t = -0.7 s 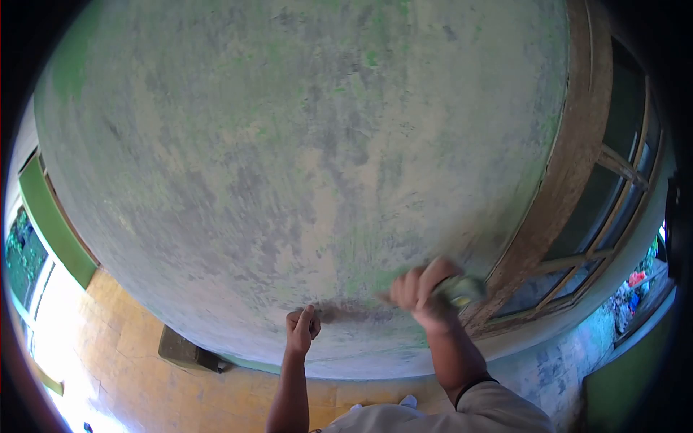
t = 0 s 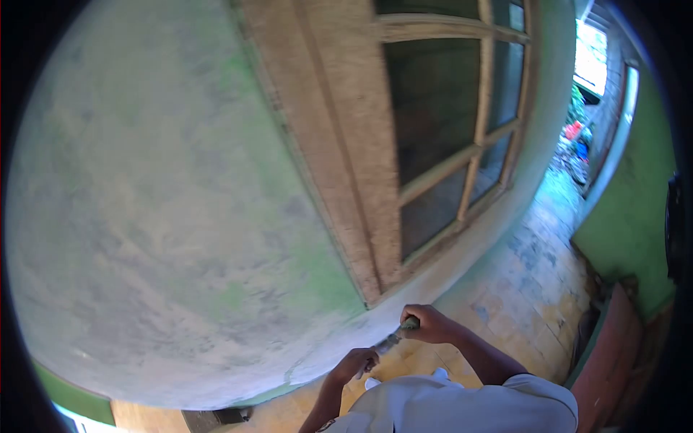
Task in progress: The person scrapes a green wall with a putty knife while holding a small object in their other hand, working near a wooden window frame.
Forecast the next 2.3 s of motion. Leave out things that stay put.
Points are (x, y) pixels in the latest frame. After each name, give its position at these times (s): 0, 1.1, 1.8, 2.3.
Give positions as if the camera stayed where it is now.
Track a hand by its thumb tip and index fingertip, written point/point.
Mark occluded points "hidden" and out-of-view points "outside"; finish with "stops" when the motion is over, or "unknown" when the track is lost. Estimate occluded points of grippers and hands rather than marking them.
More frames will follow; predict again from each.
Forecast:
putty knife with green handle: (396, 334) (419, 354) (429, 344) (372, 362)
small gray sandpaper piece: (364, 368) hidden hidden (457, 343)
left hand: (370, 346)/(373, 361) (421, 352)/(434, 346) (430, 341)/(444, 336) (368, 355)/(378, 356)
right hand: (400, 335)/(406, 323) (449, 358)/(446, 361) (447, 362)/(444, 354) (458, 347)/(458, 343)

